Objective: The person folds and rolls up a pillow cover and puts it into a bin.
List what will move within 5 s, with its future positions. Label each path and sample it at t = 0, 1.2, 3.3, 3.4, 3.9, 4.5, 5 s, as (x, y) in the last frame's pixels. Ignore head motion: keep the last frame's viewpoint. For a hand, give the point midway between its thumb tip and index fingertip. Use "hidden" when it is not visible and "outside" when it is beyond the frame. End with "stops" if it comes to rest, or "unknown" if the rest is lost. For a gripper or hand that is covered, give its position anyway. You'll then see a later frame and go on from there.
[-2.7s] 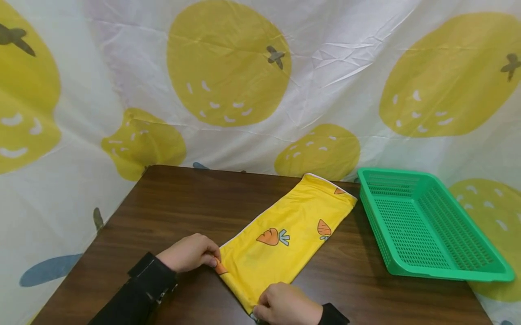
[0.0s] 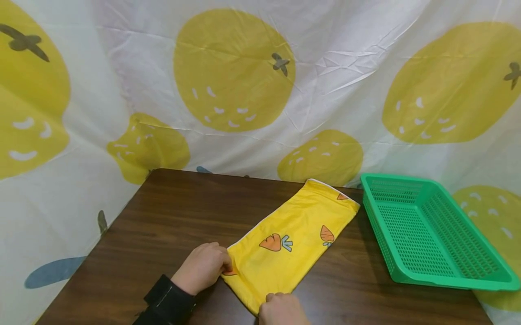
right hand: (260, 313) (263, 310) (260, 299) (258, 300) (262, 299) (264, 304) (265, 308)

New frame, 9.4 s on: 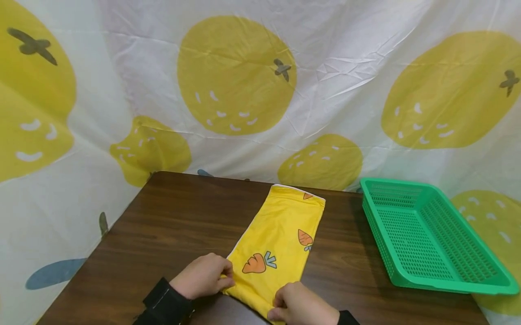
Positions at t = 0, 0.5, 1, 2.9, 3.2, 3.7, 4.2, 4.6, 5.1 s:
left hand: (230, 274) (230, 273) (231, 274) (230, 277) (233, 284) (236, 295) (234, 288) (237, 284) (240, 277)

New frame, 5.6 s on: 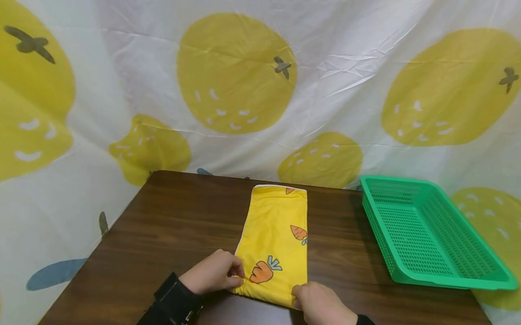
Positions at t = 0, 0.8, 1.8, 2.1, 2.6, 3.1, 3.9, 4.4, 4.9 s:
left hand: (240, 273) (239, 274) (239, 275) (237, 276) (234, 288) (233, 283) (237, 278) (239, 274) (240, 273)

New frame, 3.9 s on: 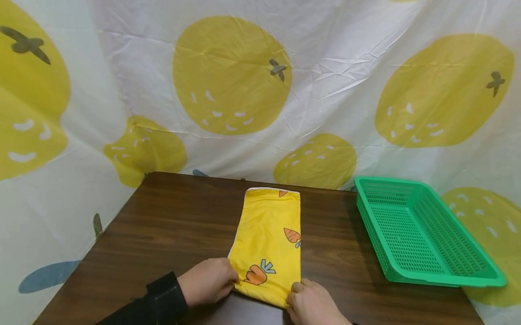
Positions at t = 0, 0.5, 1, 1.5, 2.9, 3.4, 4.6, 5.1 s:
left hand: (233, 279) (235, 275) (236, 274) (234, 269) (234, 271) (237, 272) (237, 269) (239, 264)
right hand: (285, 298) (285, 298) (284, 298) (286, 291) (282, 293) (283, 287) (284, 282) (285, 279)

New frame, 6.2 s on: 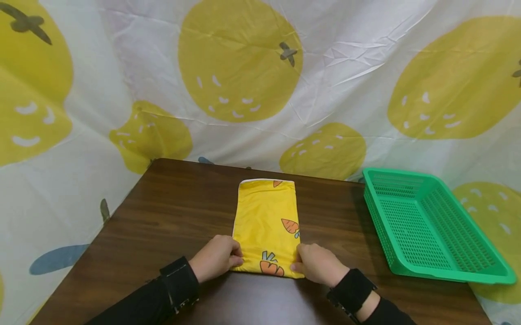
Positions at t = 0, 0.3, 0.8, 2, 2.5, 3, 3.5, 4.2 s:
left hand: (240, 255) (240, 254) (241, 255) (242, 259) (243, 265) (242, 263) (243, 254) (245, 263)

